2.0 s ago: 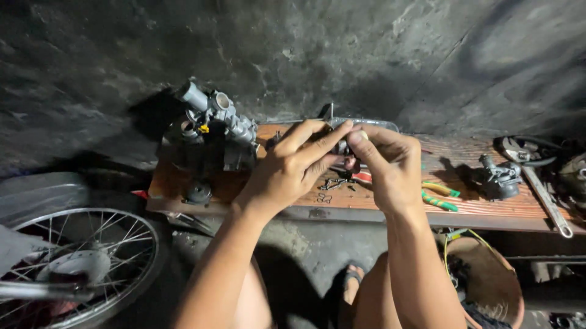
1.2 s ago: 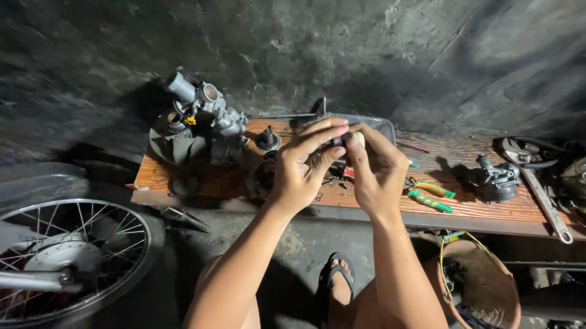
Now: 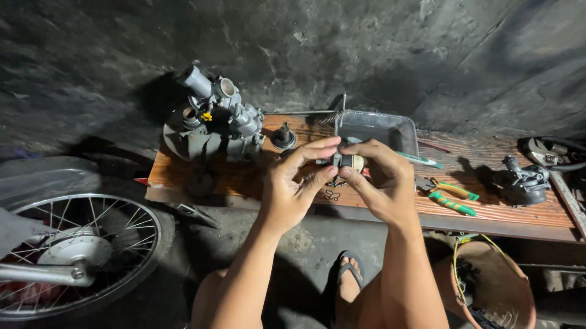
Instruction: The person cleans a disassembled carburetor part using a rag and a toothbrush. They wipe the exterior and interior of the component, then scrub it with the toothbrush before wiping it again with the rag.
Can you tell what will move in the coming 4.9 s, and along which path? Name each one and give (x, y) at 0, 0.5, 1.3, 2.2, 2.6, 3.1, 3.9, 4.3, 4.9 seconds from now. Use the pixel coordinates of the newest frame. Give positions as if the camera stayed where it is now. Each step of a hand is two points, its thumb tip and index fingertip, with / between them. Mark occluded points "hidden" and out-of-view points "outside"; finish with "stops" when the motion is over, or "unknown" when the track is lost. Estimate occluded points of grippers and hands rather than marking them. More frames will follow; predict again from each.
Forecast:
small metal carburetor part with black and cream end: (342, 162) (344, 166) (349, 179) (322, 154) (266, 148) (241, 146) (239, 164) (263, 164) (260, 179)
gray rag: (203, 145) (203, 145) (203, 145) (203, 145) (199, 144) (170, 142) (219, 164) (213, 159) (237, 177)
left hand: (338, 169)/(337, 152) (334, 170)/(337, 154) (335, 178)/(340, 169) (192, 147)/(172, 127) (195, 158)/(191, 152) (168, 157)/(155, 154) (218, 172)/(204, 150) (192, 169)/(193, 148) (240, 170)/(233, 167)
right hand: (340, 168)/(344, 152) (336, 171)/(344, 154) (340, 183)/(356, 170) (336, 154)/(332, 138) (274, 158)/(285, 140) (249, 161)/(258, 141) (242, 183)/(254, 162) (272, 180)/(282, 161) (263, 190)/(271, 188)

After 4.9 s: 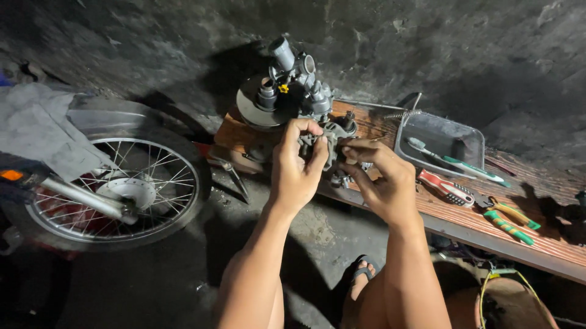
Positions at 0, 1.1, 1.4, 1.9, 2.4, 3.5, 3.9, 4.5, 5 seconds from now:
small metal carburetor part with black and cream end: (339, 151) (359, 148) (363, 151) (369, 156) (370, 156) (367, 148) (377, 153) (391, 155) (366, 154)
gray rag: (316, 144) (340, 142) (344, 144) (343, 135) (355, 143) (341, 143) (359, 149) (377, 147) (347, 144)
left hand: (320, 139)/(316, 134) (352, 147)/(359, 118) (360, 150)/(364, 126) (342, 130)/(348, 113) (370, 143)/(369, 126) (348, 140)/(350, 125) (375, 146)/(376, 133) (387, 141)/(392, 121) (346, 129)/(356, 117)
right hand: (338, 162)/(348, 161) (364, 159)/(371, 158) (366, 159)/(374, 158) (372, 163)/(384, 157) (375, 168)/(383, 162) (370, 157)/(381, 136) (369, 166)/(382, 144) (387, 166)/(404, 158) (367, 164)/(378, 156)

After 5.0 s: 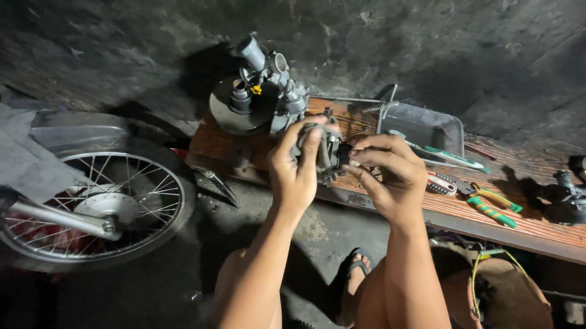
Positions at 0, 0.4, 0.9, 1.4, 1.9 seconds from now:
small metal carburetor part with black and cream end: (341, 154) (329, 158) (407, 133) (469, 129) (444, 113)
gray rag: (320, 145) (310, 158) (347, 172) (389, 184) (307, 151)
left hand: (317, 130)/(326, 117) (319, 144)/(323, 132) (362, 160)/(363, 128) (401, 183)/(398, 163) (297, 137)/(294, 122)
right hand: (343, 164)/(353, 155) (328, 168)/(340, 155) (421, 148)/(402, 118) (478, 150)/(459, 118) (464, 126)/(442, 108)

